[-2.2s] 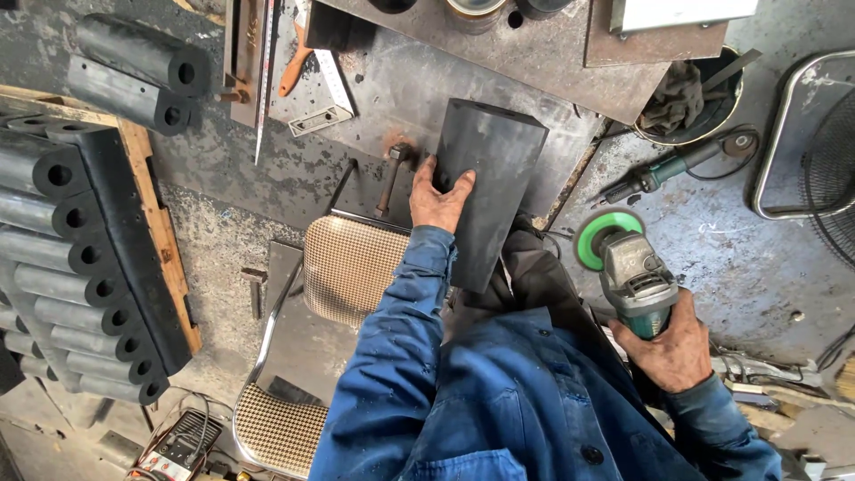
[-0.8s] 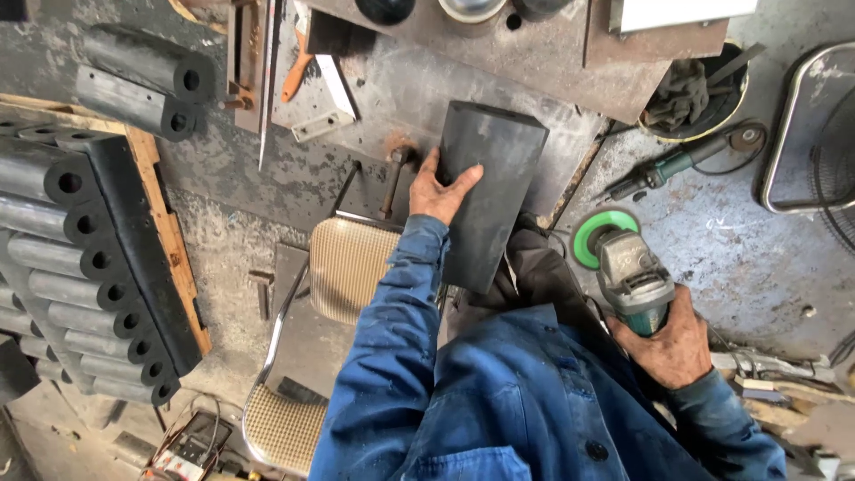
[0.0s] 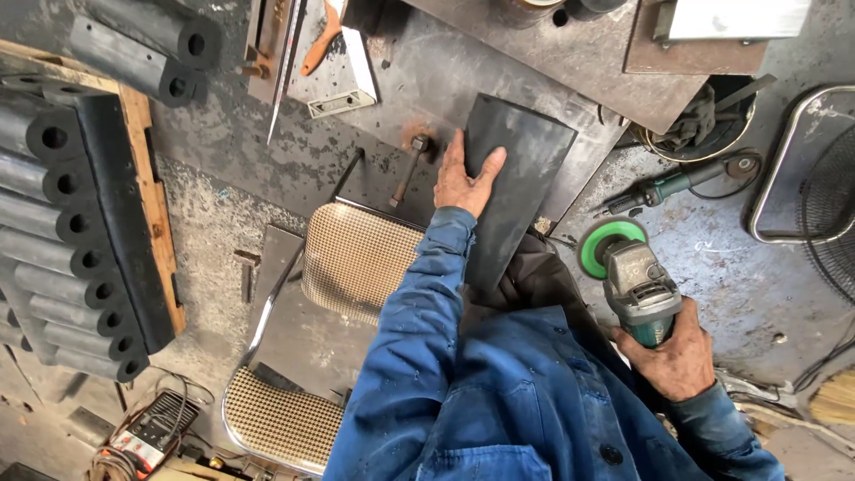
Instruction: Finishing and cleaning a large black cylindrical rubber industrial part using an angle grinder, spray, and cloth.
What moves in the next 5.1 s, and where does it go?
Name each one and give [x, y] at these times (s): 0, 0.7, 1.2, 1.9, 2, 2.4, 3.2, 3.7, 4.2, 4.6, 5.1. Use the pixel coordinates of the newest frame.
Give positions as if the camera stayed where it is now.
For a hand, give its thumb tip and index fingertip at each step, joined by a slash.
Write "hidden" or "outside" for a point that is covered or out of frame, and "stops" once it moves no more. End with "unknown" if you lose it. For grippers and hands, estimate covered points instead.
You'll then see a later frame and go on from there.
angle grinder with green disc: [637, 286] [625, 285] [631, 297] [595, 287] [585, 289] [538, 286] [545, 278] [547, 276] [550, 279] [553, 281] [559, 281]
left hand: [503, 159]/[453, 137] [435, 251]/[466, 264] [432, 241]/[444, 259] [442, 240]/[426, 232] [446, 247]/[431, 240] [529, 322]/[530, 314] [551, 316]/[550, 310] [556, 314]/[556, 301] [556, 313]/[552, 308] [563, 319]/[563, 304] [562, 320]/[551, 326]
right hand: [614, 334]/[664, 305] [607, 332]/[650, 299] [606, 339]/[651, 304] [587, 330]/[625, 297] [577, 327]/[616, 293] [553, 321]/[578, 283] [557, 317]/[580, 269] [558, 314]/[584, 271] [562, 315]/[587, 270] [568, 315]/[591, 276] [573, 315]/[594, 273]

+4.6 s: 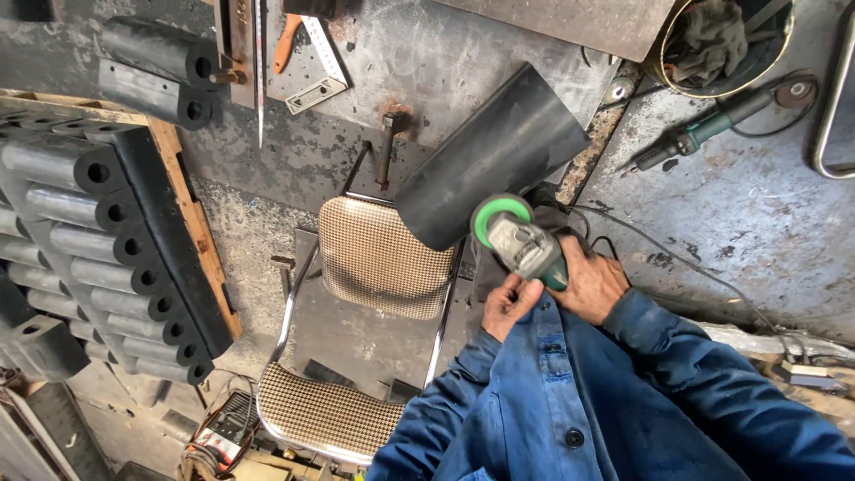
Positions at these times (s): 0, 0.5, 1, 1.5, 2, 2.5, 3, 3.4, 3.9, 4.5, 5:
angle grinder with green disc: [524, 247] [530, 246] [534, 245] [535, 246] [530, 245] [537, 251] [541, 252] [529, 247] [546, 263] [625, 266] [619, 266]
left hand: [534, 284]/[538, 270] [539, 286]/[531, 294] [541, 284]/[536, 291] [540, 283]/[543, 284] [538, 283]/[542, 276] [540, 290]/[545, 286] [544, 288]/[548, 273] [532, 287]/[536, 273] [490, 288]/[490, 282] [385, 203]/[399, 210] [378, 190]/[386, 226]
right hand: [542, 280]/[564, 237] [548, 279]/[566, 233] [548, 280]/[569, 231] [549, 281]/[572, 239] [544, 281]/[567, 238] [551, 286]/[572, 242] [552, 289]/[575, 244] [542, 283]/[563, 237] [561, 300]/[582, 259] [605, 310]/[657, 277] [601, 310]/[649, 276]

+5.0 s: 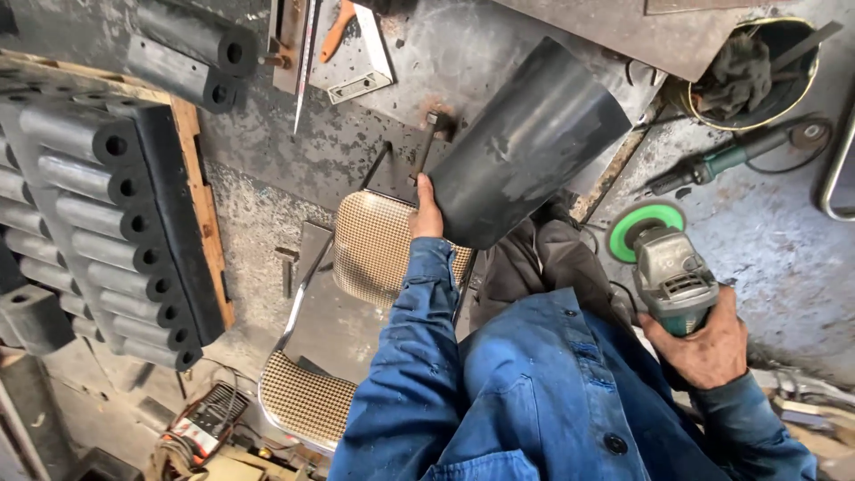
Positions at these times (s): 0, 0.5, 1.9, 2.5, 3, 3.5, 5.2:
large black rubber part: [526, 143] [528, 149] [494, 132] [427, 125] [427, 125] [427, 125] hidden
angle grinder with green disc: [667, 275] [601, 249] [650, 238] [689, 258] [771, 300] [766, 292] [735, 221]
left hand: [421, 177]/[421, 215] [427, 182]/[433, 214] [459, 141]/[408, 144] [545, 229]/[515, 184] [682, 376]/[719, 331] [712, 355]/[758, 341] [620, 100]/[623, 92]
right hand: [644, 318]/[698, 289] [593, 294]/[640, 259] [626, 285]/[683, 258] [653, 290]/[696, 279] [749, 293]/[743, 290] [741, 282]/[722, 283] [682, 216]/[705, 226]

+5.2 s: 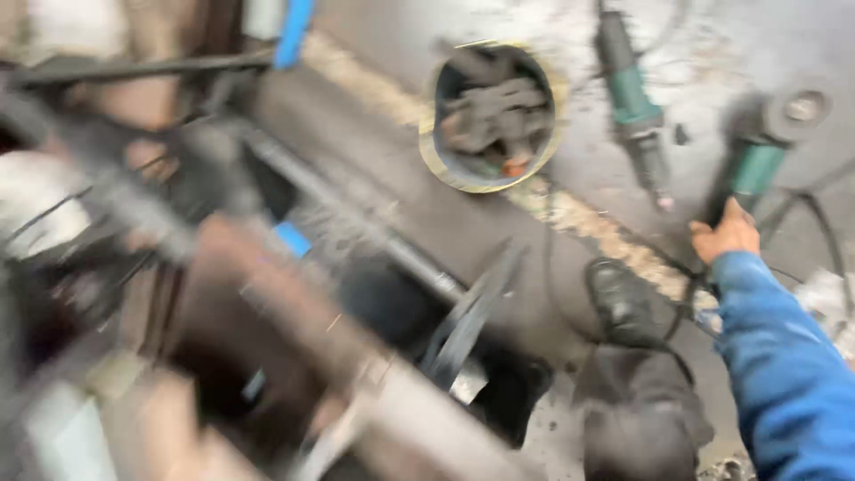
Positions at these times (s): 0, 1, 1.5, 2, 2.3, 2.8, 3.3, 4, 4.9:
large black rubber part: hidden [403, 472] [406, 473] outside [444, 477] outside outside outside outside
left hand: [355, 476]/[349, 469] outside outside outside outside outside outside outside outside
right hand: [695, 222]/[742, 193] outside outside unknown

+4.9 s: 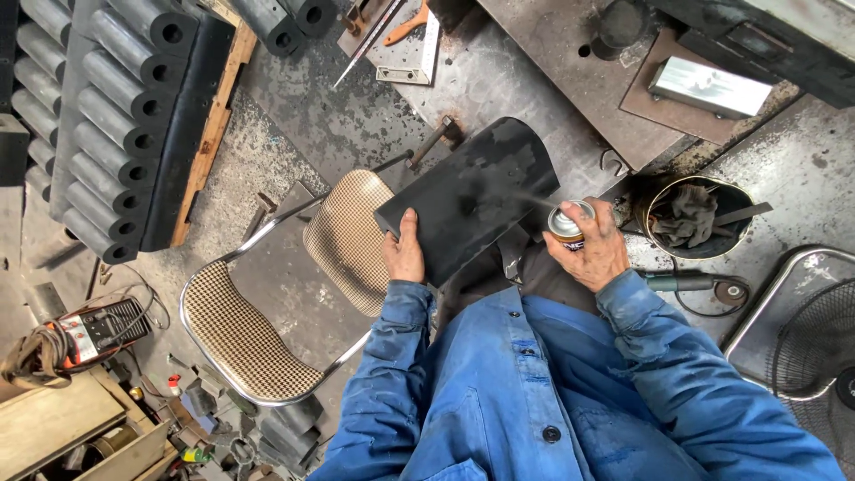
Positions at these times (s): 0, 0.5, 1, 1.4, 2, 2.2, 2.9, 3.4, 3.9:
aerosol spray can: [570, 224] [598, 219] [586, 221] [593, 223] [586, 204] [586, 204] [560, 211] [556, 207] [585, 215]
left hand: [408, 213]/[413, 221] [406, 209]/[413, 216] [407, 206]/[411, 213] [409, 206]/[415, 217] [410, 209]/[414, 216] [412, 211]/[415, 213] [424, 224]/[423, 221] [432, 231]/[427, 227] [424, 230]/[424, 225]
right hand: [548, 239]/[567, 204] [573, 230]/[596, 199] [556, 237]/[579, 203] [565, 236]/[588, 202] [563, 213]/[589, 178] [562, 215]/[589, 181] [537, 225]/[557, 187] [536, 223]/[553, 184] [558, 227]/[592, 186]

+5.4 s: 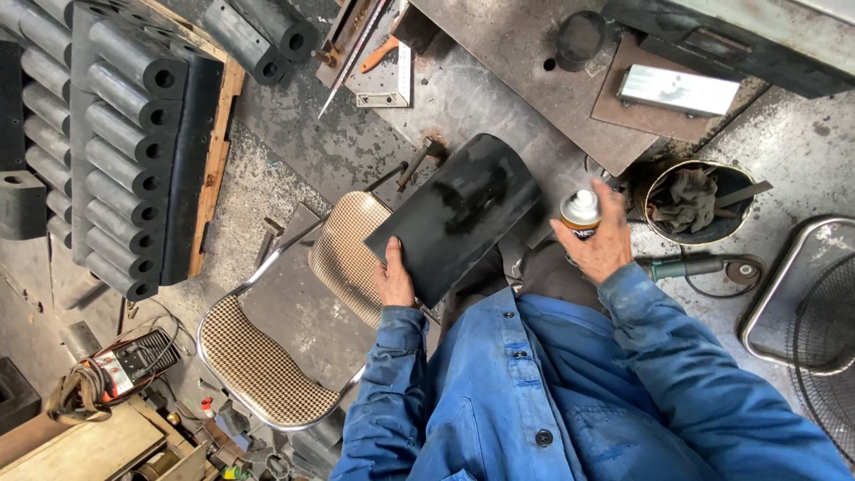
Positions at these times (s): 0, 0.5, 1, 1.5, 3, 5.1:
large black rubber part: [454, 218] [448, 219] [439, 221] [444, 222] [455, 164] [508, 255]
aerosol spray can: [581, 214] [575, 207] [565, 206] [544, 188] outside [689, 62]
dirty grey cloth glove: [684, 200] [684, 200] [684, 200] [684, 200] [684, 200] [634, 290]
left hand: [390, 242]/[399, 245] [380, 244]/[396, 248] [373, 253]/[393, 258] [375, 253]/[399, 260] [429, 169]/[397, 170] [443, 239]/[452, 212]
right hand: [554, 226]/[590, 183] [553, 222]/[589, 181] [546, 223]/[576, 183] [534, 208]/[564, 169] [526, 23]/outside [619, 299]/[623, 295]

